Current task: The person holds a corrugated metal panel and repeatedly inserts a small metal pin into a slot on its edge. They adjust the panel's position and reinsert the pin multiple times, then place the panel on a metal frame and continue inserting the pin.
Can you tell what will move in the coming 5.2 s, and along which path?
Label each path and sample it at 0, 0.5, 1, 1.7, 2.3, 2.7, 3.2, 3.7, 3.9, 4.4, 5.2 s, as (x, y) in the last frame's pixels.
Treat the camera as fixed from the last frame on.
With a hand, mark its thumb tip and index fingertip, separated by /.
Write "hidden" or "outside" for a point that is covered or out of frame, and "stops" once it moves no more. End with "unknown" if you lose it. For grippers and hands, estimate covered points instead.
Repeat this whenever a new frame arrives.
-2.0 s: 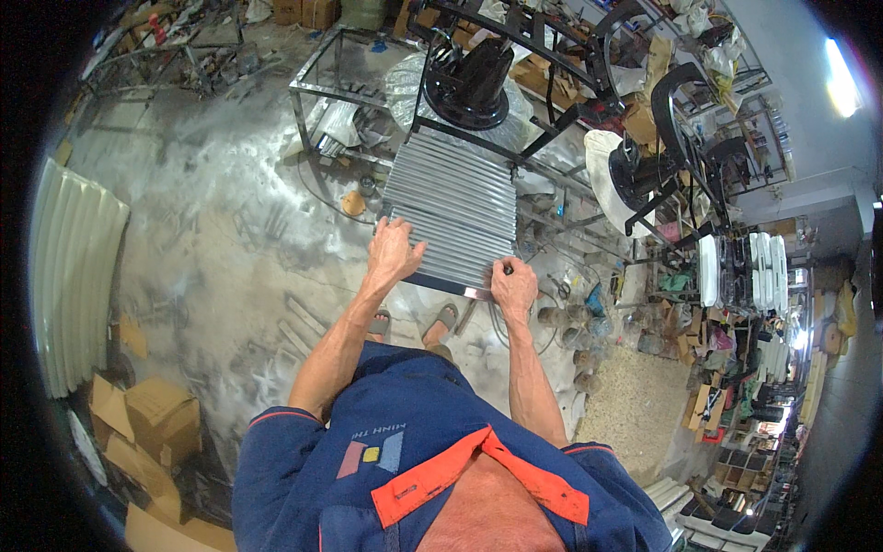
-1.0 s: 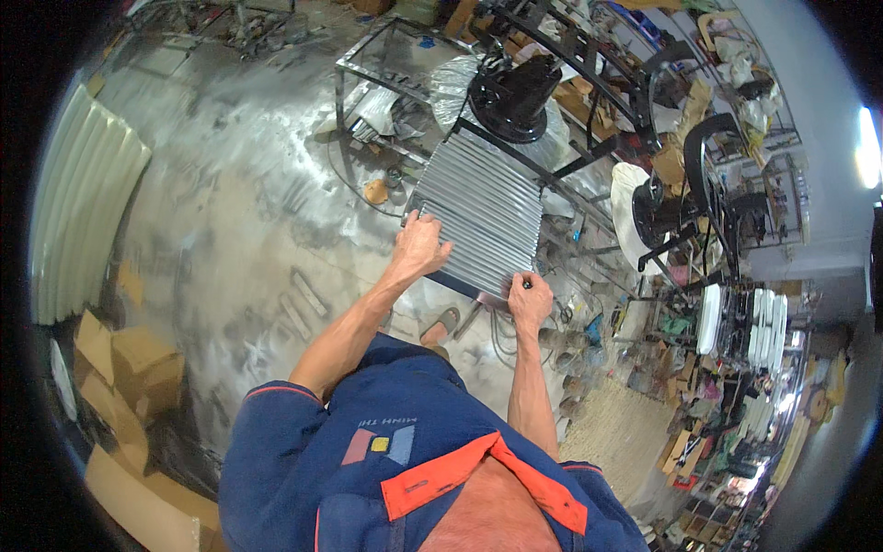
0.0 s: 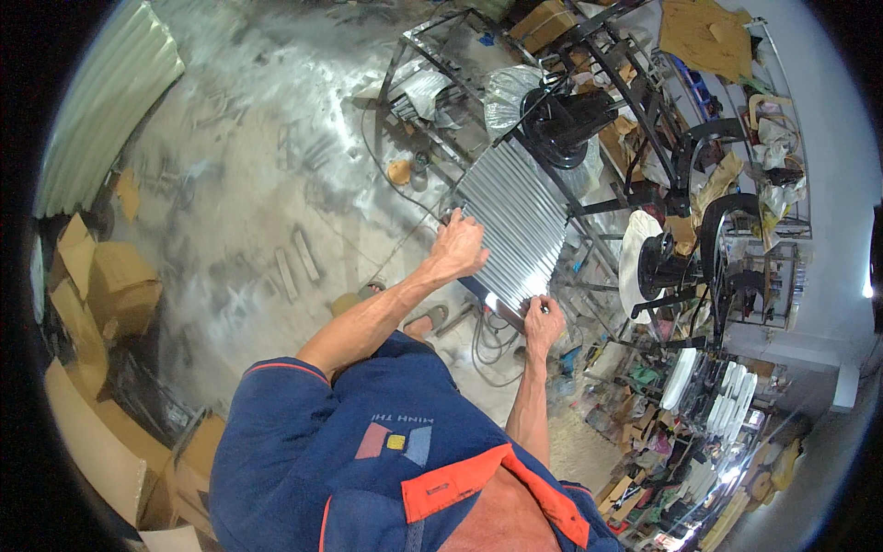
small dark pin tool: (544, 308) (548, 309) (536, 305) (529, 298) stops
left hand: (484, 253)/(474, 235) (487, 253)/(476, 236) (472, 235)/(463, 218) (470, 230)/(443, 202) stops

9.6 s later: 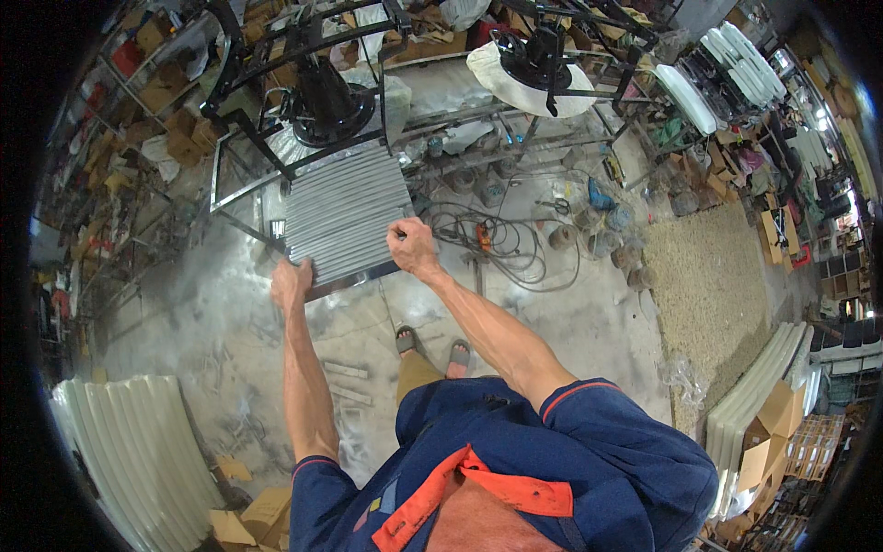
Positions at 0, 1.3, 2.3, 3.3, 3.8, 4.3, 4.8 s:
left hand: (307, 261)/(289, 262) (310, 263)/(296, 267) (321, 262)/(308, 262) (315, 261)/(301, 261) (307, 263)/(291, 268) stops
right hand: (390, 233)/(391, 233) (454, 380)/(460, 375) (488, 329)/(492, 325) (395, 232)/(411, 218) (390, 232)/(400, 226) (388, 236)/(395, 233) (392, 236)/(395, 233)

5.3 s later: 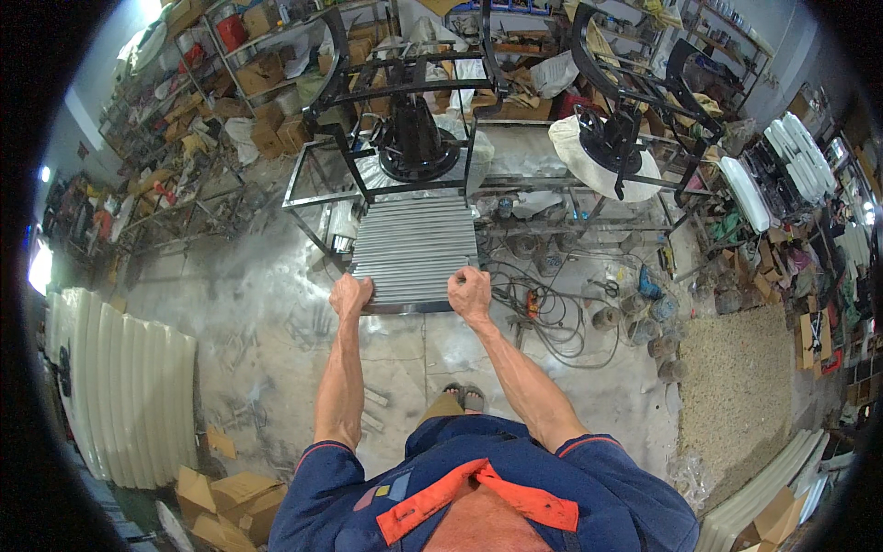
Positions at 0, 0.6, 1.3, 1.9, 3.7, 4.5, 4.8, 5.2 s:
corrugated metal panel: (413, 277) (414, 275) (410, 271) (416, 272) (409, 290) (410, 279) (416, 276) (392, 269)
small dark pin tool: (461, 279) (458, 279) (451, 277) (457, 279) (464, 291) (470, 284) (463, 275) (408, 279)
left hand: (368, 281)/(353, 286) (366, 281)/(352, 285) (359, 278)/(340, 281) (365, 281)/(347, 284) (366, 288)/(349, 287) (368, 279)/(354, 282) (360, 288)/(339, 291) (455, 450)/(457, 459)
right hand: (455, 277)/(458, 279) (452, 277)/(456, 279) (447, 275)/(450, 279) (451, 278)/(454, 279) (456, 289)/(460, 286) (463, 288)/(461, 280) (458, 280)/(457, 272) (405, 297)/(399, 272)

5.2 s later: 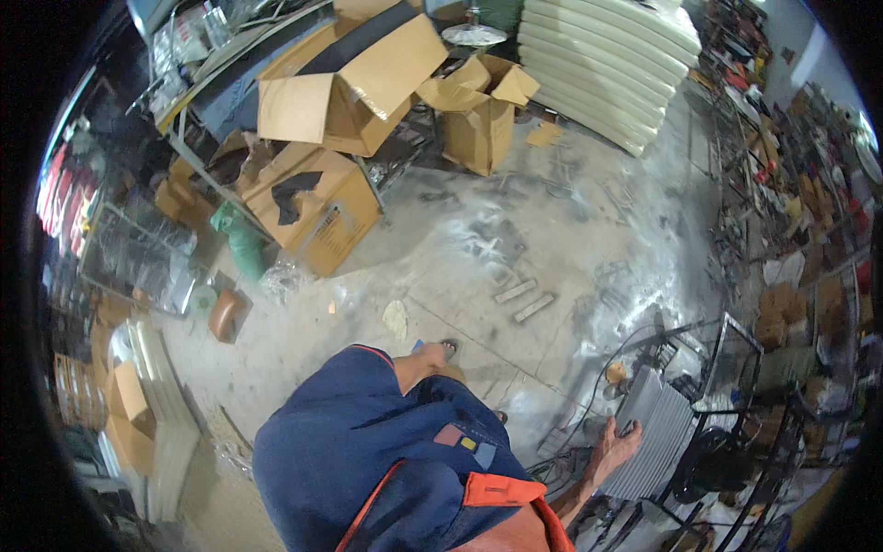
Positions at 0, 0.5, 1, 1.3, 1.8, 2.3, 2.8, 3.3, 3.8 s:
left hand: (447, 366)/(437, 360) (405, 353)/(402, 356) (394, 344)/(393, 345) (392, 344)/(392, 343) (393, 346)/(393, 345) (394, 338)/(393, 338) (395, 341)/(393, 339) (396, 340)/(392, 341) (407, 329)/(404, 332)
right hand: (615, 420)/(637, 423) (633, 410)/(657, 424) (638, 418)/(650, 429) (629, 423)/(645, 425) (628, 426)/(643, 429) (633, 422)/(646, 428) (634, 428)/(646, 433) (633, 422)/(649, 431) (654, 412)/(661, 429)

